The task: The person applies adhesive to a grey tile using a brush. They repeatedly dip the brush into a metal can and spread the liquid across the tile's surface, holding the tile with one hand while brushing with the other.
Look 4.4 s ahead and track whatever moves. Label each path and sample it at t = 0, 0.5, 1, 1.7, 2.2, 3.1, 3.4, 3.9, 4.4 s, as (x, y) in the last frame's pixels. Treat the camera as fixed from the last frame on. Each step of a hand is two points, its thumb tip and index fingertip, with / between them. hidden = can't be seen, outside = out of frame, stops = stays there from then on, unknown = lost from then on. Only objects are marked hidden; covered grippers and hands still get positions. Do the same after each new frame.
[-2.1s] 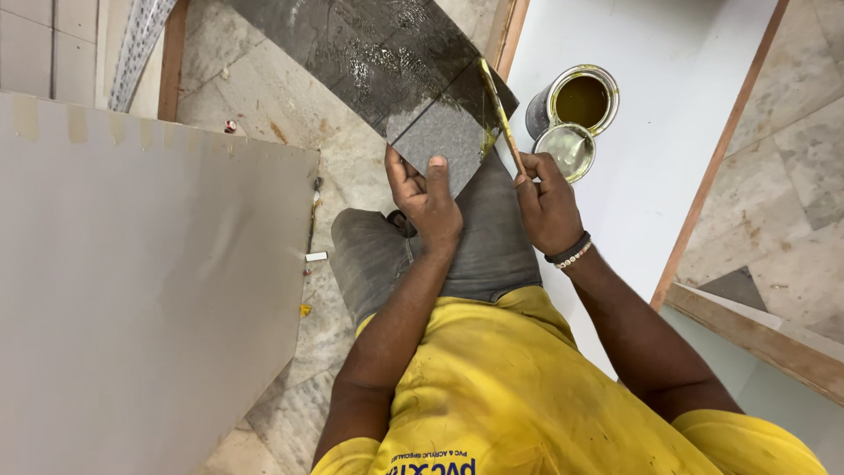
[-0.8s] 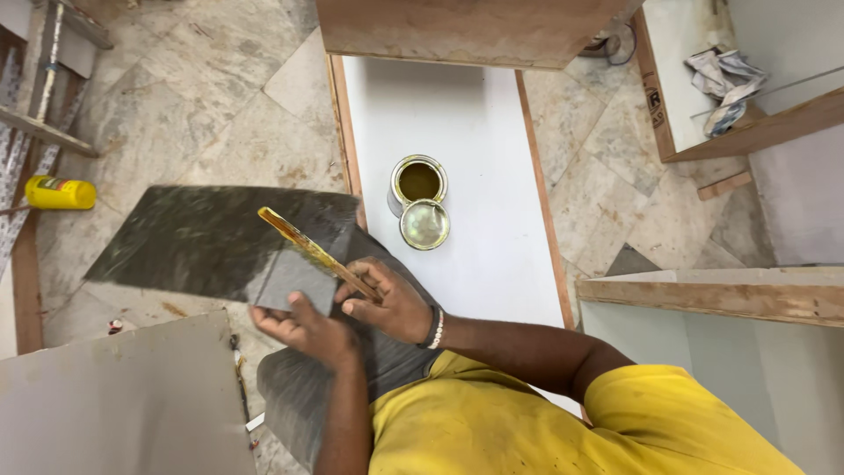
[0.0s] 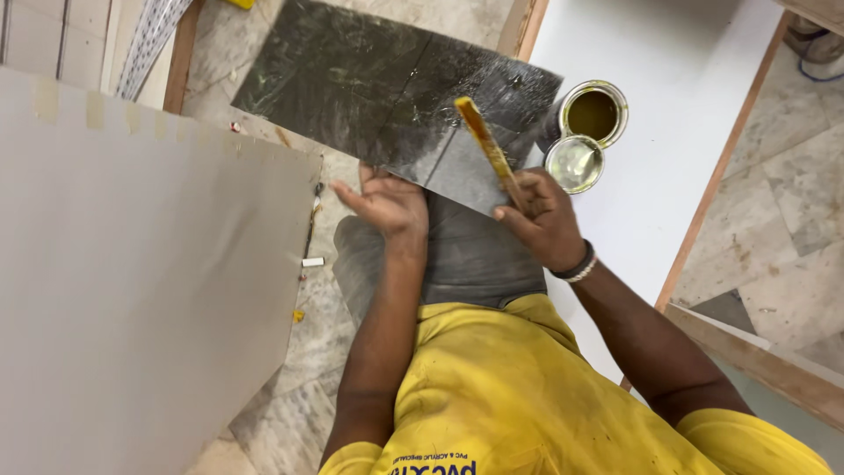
dark grey rectangular tile: (396, 103) (355, 131) (334, 135) (318, 131) (313, 136) (308, 117) (332, 131) (344, 145) (311, 149)
wooden adhesive brush stick: (493, 154) (504, 164) (499, 144) (473, 160) (472, 156) (461, 188) (498, 146) (499, 154) (514, 188)
left hand: (340, 180)/(370, 141) (337, 167)/(364, 130) (327, 178)/(352, 137) (310, 189)/(337, 134) (313, 190)/(340, 134) (312, 183)/(337, 133) (346, 173)/(375, 133) (356, 170)/(391, 140) (323, 175)/(357, 135)
right hand: (495, 212)/(507, 192) (499, 222)/(510, 197) (503, 208)/(516, 177) (516, 193)/(506, 178) (510, 198)/(501, 181) (507, 216)/(496, 200) (527, 198)/(518, 182) (533, 189)/(530, 170) (556, 200)/(548, 190)

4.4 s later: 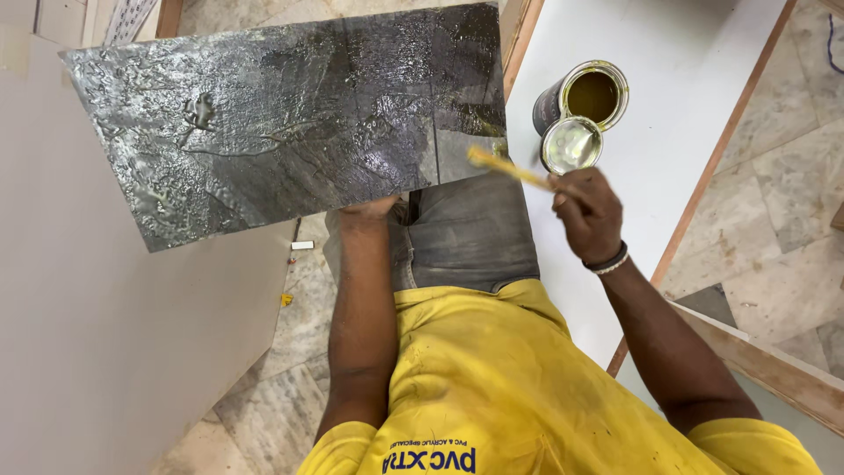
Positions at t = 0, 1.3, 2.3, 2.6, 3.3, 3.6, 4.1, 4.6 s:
wooden adhesive brush stick: (517, 173) (484, 127) (457, 104) (433, 140) (484, 100) (465, 73) (445, 97) (477, 61)
left hand: (321, 147)/(359, 107) (353, 144)/(380, 115) unknown
right hand: (559, 187)/(551, 176) (521, 177)/(516, 162) (489, 163)/(490, 146) (479, 184)/(475, 170) (461, 153)/(458, 141) (499, 135)/(500, 126) (477, 156)/(478, 148) (501, 121)/(501, 119)

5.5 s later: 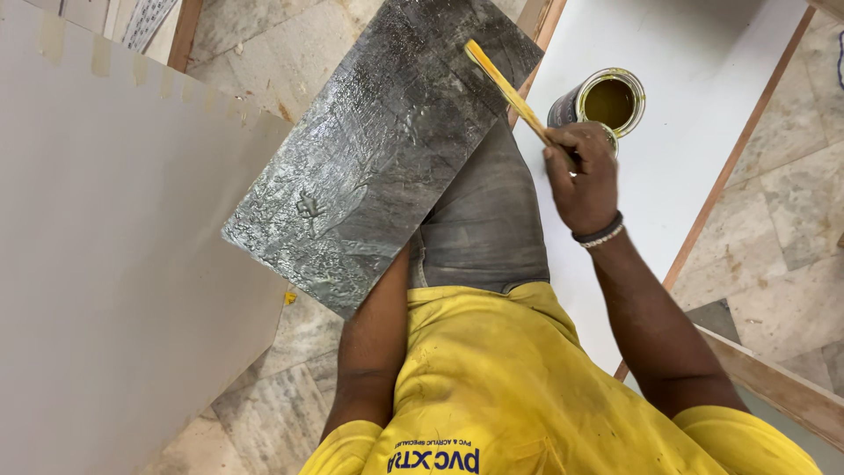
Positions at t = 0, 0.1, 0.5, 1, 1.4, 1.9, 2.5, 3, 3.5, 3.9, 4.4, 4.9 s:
dark grey rectangular tile: hidden hidden hidden hidden hidden hidden hidden (564, 193) (632, 208) (668, 210) (650, 230) (633, 231)
wooden adhesive brush stick: (512, 96) (514, 105) (513, 129) (514, 116) (469, 166) (570, 99) (722, 122) (778, 225) (778, 312) (744, 344) (697, 324) (641, 278)
right hand: (548, 146)/(553, 136) (556, 150)/(560, 141) (562, 165)/(563, 157) (552, 166)/(558, 159) (524, 199)/(526, 191) (620, 129)/(620, 123) (722, 176)/(676, 152) (731, 264)/(702, 247) (734, 316)/(716, 291) (710, 334)/(693, 308) (656, 324)/(647, 323) (631, 309)/(628, 299)

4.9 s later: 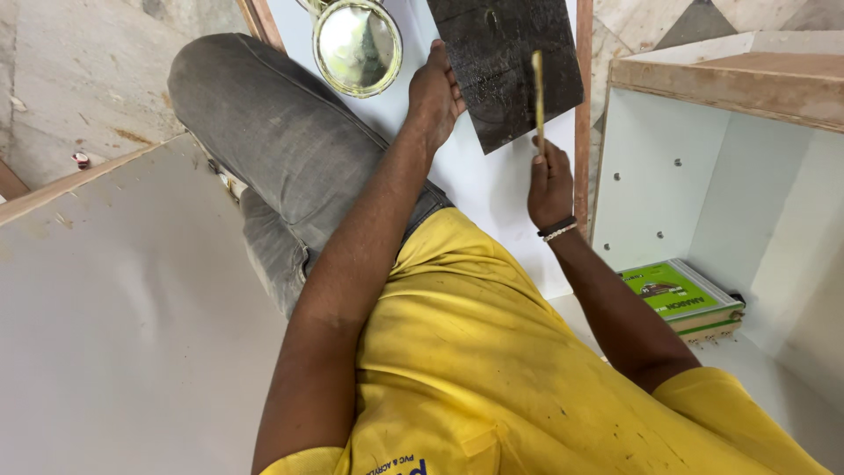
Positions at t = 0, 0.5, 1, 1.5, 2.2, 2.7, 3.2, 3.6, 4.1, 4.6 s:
dark grey rectangular tile: (504, 46) (522, 31) (509, 40) (508, 39) (504, 45) (501, 38) outside stops
wooden adhesive brush stick: (539, 106) (544, 68) (593, 31) (512, 31) (544, 124) (513, 141) (625, 96) (548, 51) (390, 106) (545, 232)
left hand: (438, 43)/(453, 72) (447, 47)/(467, 53) (452, 47)/(460, 64) (449, 46)/(456, 70) (440, 47)/(450, 66) (438, 45)/(450, 59) (454, 63)/(461, 76) (409, 191)/(441, 168) (180, 254)/(234, 218) (29, 200)/(76, 169)
right hand: (542, 154)/(538, 137) (562, 114)/(557, 109) (613, 63)/(609, 54) (554, 67)/(549, 57) (568, 170)/(568, 160) (540, 183)/(541, 174) (593, 152)/(599, 142) (535, 130)/(522, 122) (391, 187)/(398, 182) (502, 236)/(495, 231)

